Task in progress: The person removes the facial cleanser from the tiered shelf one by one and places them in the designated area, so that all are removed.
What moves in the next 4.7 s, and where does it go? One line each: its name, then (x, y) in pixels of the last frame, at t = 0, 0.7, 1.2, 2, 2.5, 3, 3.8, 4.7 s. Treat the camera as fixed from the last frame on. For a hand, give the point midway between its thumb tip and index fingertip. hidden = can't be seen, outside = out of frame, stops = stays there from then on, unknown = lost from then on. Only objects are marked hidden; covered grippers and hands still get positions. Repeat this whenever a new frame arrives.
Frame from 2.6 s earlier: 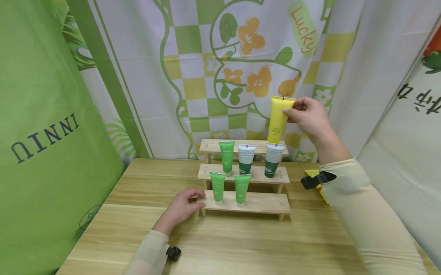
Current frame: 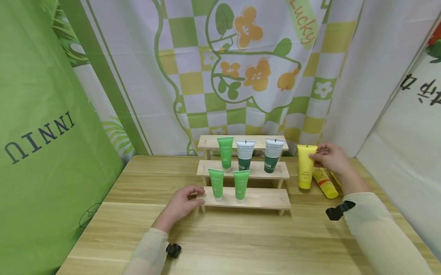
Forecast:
yellow cleanser tube: (306, 167) (304, 168) (302, 173) (305, 180) stops
right hand: (313, 153) (309, 155) (303, 160) (306, 154) (296, 149) (285, 151) (281, 149) (285, 148)

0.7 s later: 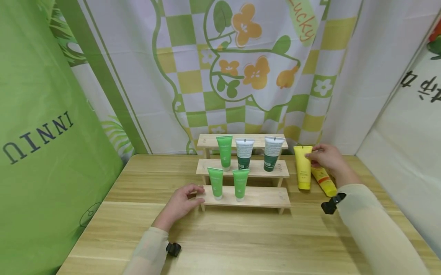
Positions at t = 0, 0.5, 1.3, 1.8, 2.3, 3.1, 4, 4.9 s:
yellow cleanser tube: (303, 167) (301, 172) (304, 179) stops
white and dark green tube: (271, 154) (271, 154) (271, 154) (271, 154) (271, 154) (271, 154) (275, 154) (294, 155)
right hand: (309, 153) (303, 158) (305, 153) (295, 147) (285, 150) (281, 147) (285, 146) (305, 148)

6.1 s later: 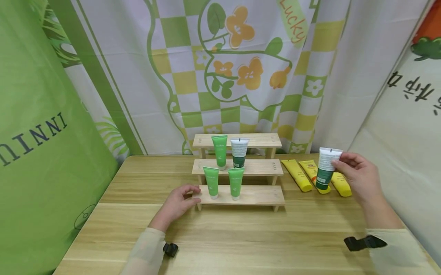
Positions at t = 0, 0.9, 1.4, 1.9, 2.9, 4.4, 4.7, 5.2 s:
white and dark green tube: (327, 168) (354, 190) (357, 200) (360, 207) (362, 218) stops
right hand: (335, 160) (361, 178) (362, 186) (360, 192) (359, 201) (330, 166) (315, 163) (295, 160)

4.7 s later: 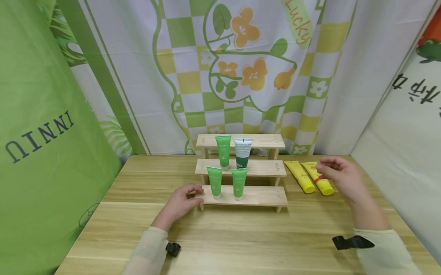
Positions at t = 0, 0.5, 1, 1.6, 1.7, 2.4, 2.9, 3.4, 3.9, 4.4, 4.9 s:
white and dark green tube: (243, 154) (243, 154) (243, 154) (243, 154) (243, 154) (242, 154) (242, 154) (250, 155) (270, 158) (287, 161) (302, 167)
right hand: (319, 164) (298, 161) (280, 156) (260, 151) (258, 151) (251, 147) (250, 147) (260, 148) (280, 150) (297, 154) (313, 161)

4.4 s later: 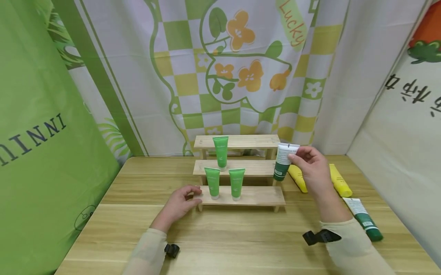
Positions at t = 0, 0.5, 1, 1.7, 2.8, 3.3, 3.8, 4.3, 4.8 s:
white and dark green tube: (284, 161) (299, 167) (310, 171) (326, 183) (332, 204) (328, 209) (326, 212) stops
right hand: (293, 154) (309, 160) (319, 164) (334, 174) (333, 190) (329, 195) (326, 198) (327, 198) (330, 196)

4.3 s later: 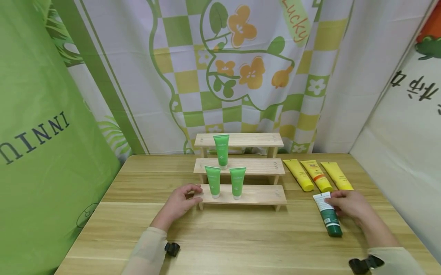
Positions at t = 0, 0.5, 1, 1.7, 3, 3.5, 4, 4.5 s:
right hand: (329, 197) (333, 196) (332, 190) (313, 170) (258, 149) (243, 144) (233, 142) (228, 140)

